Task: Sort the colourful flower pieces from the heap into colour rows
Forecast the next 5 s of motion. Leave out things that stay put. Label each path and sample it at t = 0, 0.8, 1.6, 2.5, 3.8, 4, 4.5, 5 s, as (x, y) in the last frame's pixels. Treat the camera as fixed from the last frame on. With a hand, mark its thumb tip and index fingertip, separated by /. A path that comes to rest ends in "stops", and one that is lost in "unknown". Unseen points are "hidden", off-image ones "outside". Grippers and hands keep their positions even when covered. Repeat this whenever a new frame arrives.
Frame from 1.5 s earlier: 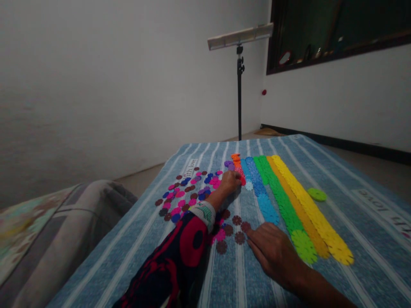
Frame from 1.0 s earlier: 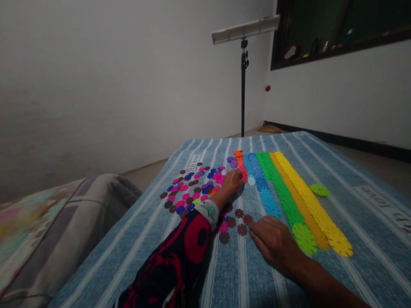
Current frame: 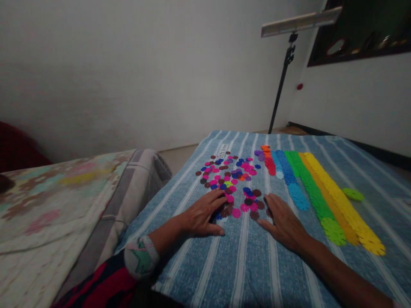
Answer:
heap of mixed flower pieces: (230, 181) (222, 172) (225, 171) (220, 178) (231, 178) stops
left hand: (222, 234)/(229, 202) (224, 205)/(225, 189) (220, 199)/(221, 188) (213, 197)/(216, 187) (218, 186)/(223, 181) (225, 179)/(229, 179) (228, 175)/(229, 175) (225, 167)/(220, 167)
right hand: (259, 220)/(263, 197) (225, 192)/(226, 179) (226, 208)/(226, 191) (241, 169)/(246, 164) (255, 238)/(243, 237) (257, 231)/(248, 236) (263, 217)/(256, 221) (263, 218)/(256, 222)

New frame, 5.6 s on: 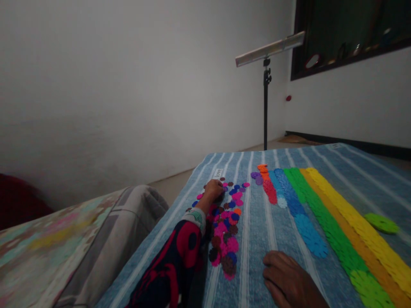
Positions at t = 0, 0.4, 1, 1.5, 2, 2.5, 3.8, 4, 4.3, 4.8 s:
purple flower piece: hidden hidden (224, 188) (257, 178) (258, 180) (260, 183) stops
left hand: (223, 191)/(223, 189) (223, 192)/(224, 189) (225, 190)/(224, 191) (256, 185)/(255, 185) (256, 184)/(258, 183) (237, 185)/(240, 184) (224, 192)/(220, 191) (225, 197)/(223, 196) (227, 203)/(228, 203) (234, 193)/(236, 193)

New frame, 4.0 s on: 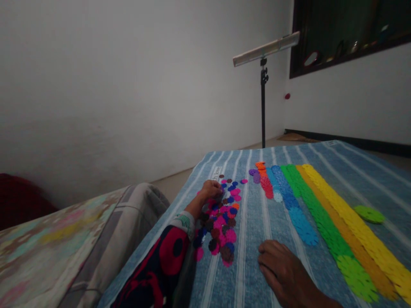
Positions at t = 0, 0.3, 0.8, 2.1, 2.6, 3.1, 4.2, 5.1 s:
left hand: (224, 193)/(222, 192) (226, 199)/(227, 198) (232, 190)/(235, 190) unknown

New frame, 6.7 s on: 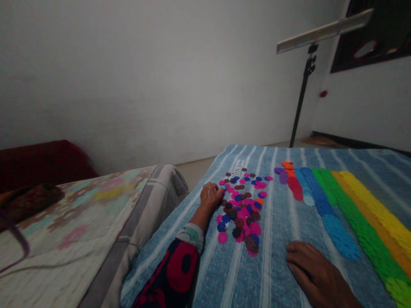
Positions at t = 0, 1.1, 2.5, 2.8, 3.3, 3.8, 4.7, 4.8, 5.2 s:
red flower piece: (222, 191) (220, 182) (300, 194) stops
left hand: (221, 187)/(219, 192) (218, 181)/(219, 178) (298, 197)/(298, 198) (250, 192)/(250, 194) (219, 190)/(220, 188) (223, 195)/(222, 193) (225, 188)/(227, 185) stops
right hand: (293, 264)/(285, 263) (288, 254)/(288, 263) (289, 256)/(288, 267) (291, 257)/(288, 268) (293, 261)/(286, 265) (294, 262)/(284, 262) stops

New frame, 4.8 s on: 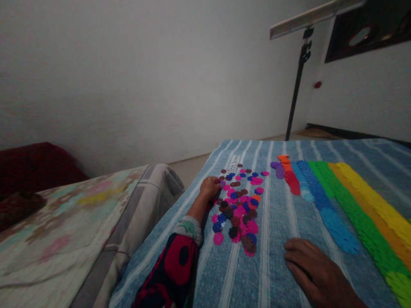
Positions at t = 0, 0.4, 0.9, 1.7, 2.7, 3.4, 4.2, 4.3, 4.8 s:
purple flower piece: hidden (220, 184) (222, 181) (277, 175) (281, 176) stops
left hand: (219, 186)/(222, 182) (220, 187)/(223, 182) (223, 184)/(218, 184) (273, 178)/(273, 178) (259, 174)/(262, 174) unknown
right hand: (292, 263)/(282, 261) (292, 263)/(283, 261) (289, 255)/(283, 262) (284, 254)/(284, 262) (287, 256)/(286, 266) (290, 258)/(283, 264) (292, 261)/(283, 263) stops

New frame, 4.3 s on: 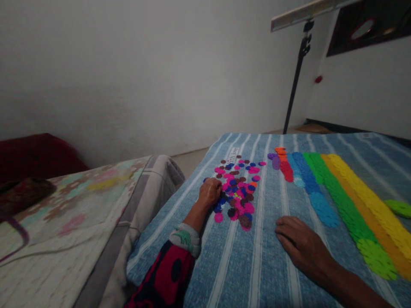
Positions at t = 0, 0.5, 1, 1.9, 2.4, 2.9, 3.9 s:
left hand: (220, 187)/(223, 189) (223, 188)/(226, 188) (229, 192)/(230, 189) (222, 181)/(218, 183) (217, 180)/(213, 183) (218, 181)/(215, 184) (220, 182)/(217, 185)
right hand: (280, 234)/(274, 237) (281, 234)/(274, 236) (280, 234)/(274, 236) (271, 219)/(264, 220) (247, 187)/(242, 185) (251, 190)/(245, 188) (249, 199)/(245, 197)

